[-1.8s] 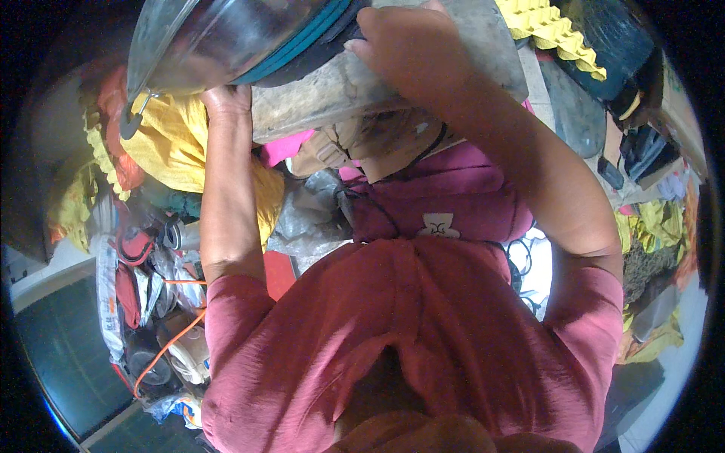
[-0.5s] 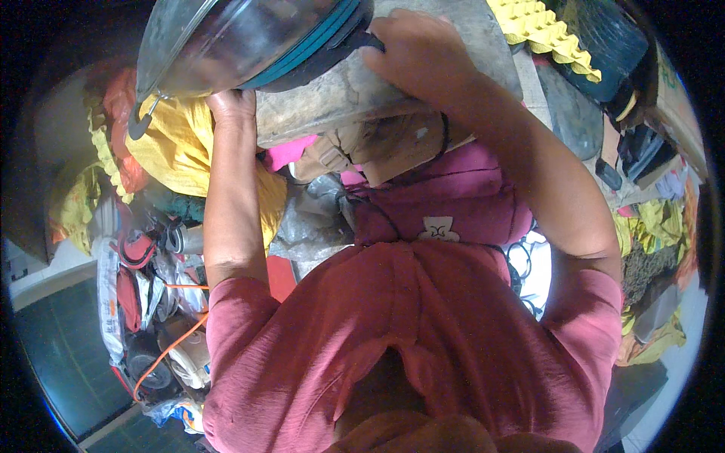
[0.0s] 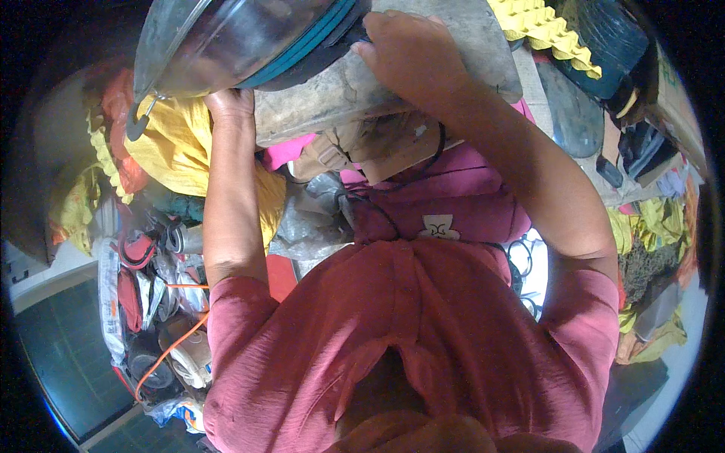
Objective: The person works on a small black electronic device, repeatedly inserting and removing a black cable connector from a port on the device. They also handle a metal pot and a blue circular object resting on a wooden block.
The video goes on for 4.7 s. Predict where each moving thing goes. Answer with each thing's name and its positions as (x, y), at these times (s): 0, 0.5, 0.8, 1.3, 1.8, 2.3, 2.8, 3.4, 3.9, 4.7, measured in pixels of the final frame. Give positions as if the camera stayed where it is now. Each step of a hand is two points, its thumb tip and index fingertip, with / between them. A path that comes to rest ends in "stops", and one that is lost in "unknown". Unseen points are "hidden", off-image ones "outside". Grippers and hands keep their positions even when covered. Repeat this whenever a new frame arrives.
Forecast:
black power cord with connector: (360, 34) (360, 35) (356, 35) (370, 37) (364, 36) (362, 36) (359, 36) (355, 41) (263, 61) (254, 66)
left hand: (198, 57)/(214, 39) (197, 58)/(213, 39) (201, 61)/(213, 44) (203, 58)/(215, 43) (200, 58)/(214, 42) (200, 58)/(216, 42) (210, 53)/(226, 38) (296, 119)/(291, 96) (347, 92)/(355, 96) (343, 97)/(349, 102)
right hand: (360, 50)/(377, 33) (356, 46)/(373, 29) (364, 48)/(372, 29) (371, 54)/(390, 39) (368, 50)/(383, 37) (367, 49)/(382, 34) (372, 57)/(383, 48) (363, 68)/(389, 60) (599, 84)/(596, 85) (591, 108)/(596, 105)

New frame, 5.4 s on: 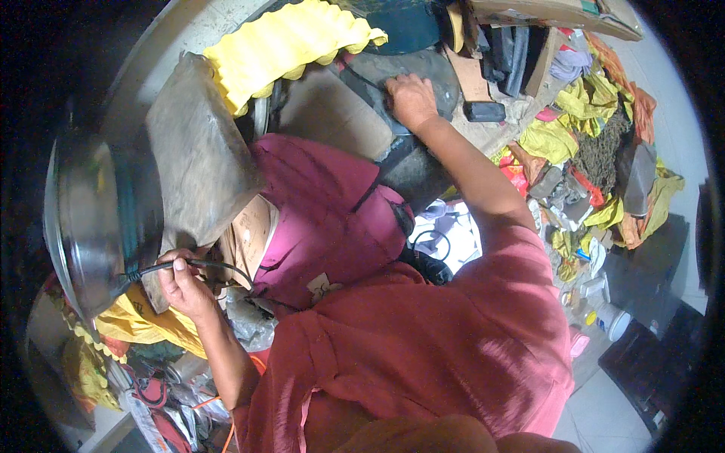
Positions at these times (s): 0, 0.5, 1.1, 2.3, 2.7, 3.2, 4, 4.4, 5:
black power cord with connector: (125, 277) (124, 282) (124, 282) (124, 279) (126, 280) (125, 283) (164, 227) (146, 191) (164, 205)
yellow egg tray: (285, 45) (244, 38) (232, 62) (276, 38) stops
thin black cable: (368, 82) (369, 83) (372, 85) (290, 78) (290, 92) (317, 96) (323, 98) stops
left hand: (175, 259)/(182, 255) (173, 259)/(180, 253) (177, 261)/(182, 258) (181, 255)/(188, 253) (180, 255)/(187, 252) (178, 255)/(185, 250) (236, 239)/(242, 235) (201, 264)/(211, 259) (118, 269)/(120, 260)
right hand: (388, 95)/(393, 87) outside outside (297, 90)/(299, 83) (293, 145)/(287, 132) (360, 102)/(360, 90) (198, 208)/(179, 185) (156, 199)/(149, 174) (172, 206)/(170, 187)

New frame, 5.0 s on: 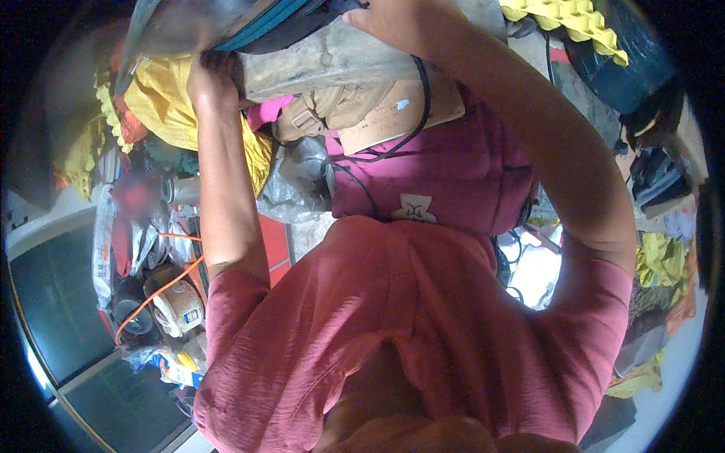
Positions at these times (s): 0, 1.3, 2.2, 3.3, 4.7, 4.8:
left hand: (204, 44)/(212, 38) (199, 27)/(212, 14) (203, 28)/(212, 14) (196, 22)/(215, 6) (206, 26)/(216, 15) (207, 26)/(216, 14)
right hand: (358, 13)/outside (342, 11)/(361, 3) (347, 15)/(361, 1) (358, 11)/outside stops

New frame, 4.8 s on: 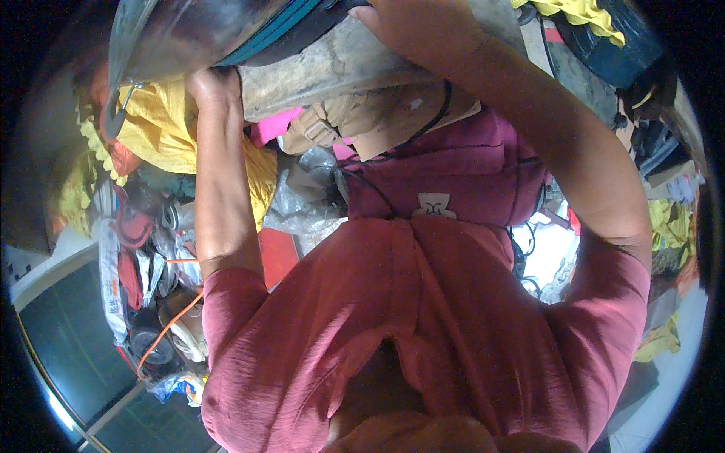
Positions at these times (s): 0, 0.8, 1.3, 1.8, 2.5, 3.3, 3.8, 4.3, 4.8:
black power cord with connector: (358, 5) hidden hidden hidden hidden (357, 4) outside outside outside
right hand: (363, 13)/outside (391, 0)/outside outside (373, 4)/outside (375, 3)/outside (366, 5)/outside (368, 1)/outside outside (461, 17)/outside

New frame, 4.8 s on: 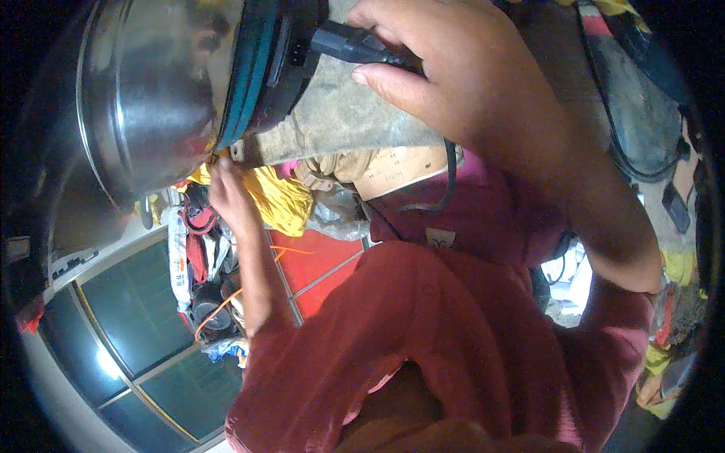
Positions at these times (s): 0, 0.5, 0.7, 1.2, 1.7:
black power cord with connector: (351, 44) (351, 42) (351, 50) (357, 52) (330, 43)
left hand: (224, 160)/(238, 160) (338, 102)/(303, 60) (341, 103)/(305, 60) (344, 101)/(311, 62) (272, 145)/(265, 129)
right hand: (379, 74)/(383, 30) (380, 74)/(375, 20) (381, 81)/(374, 27) (397, 67)/(386, 36) (360, 34)/(355, 29)

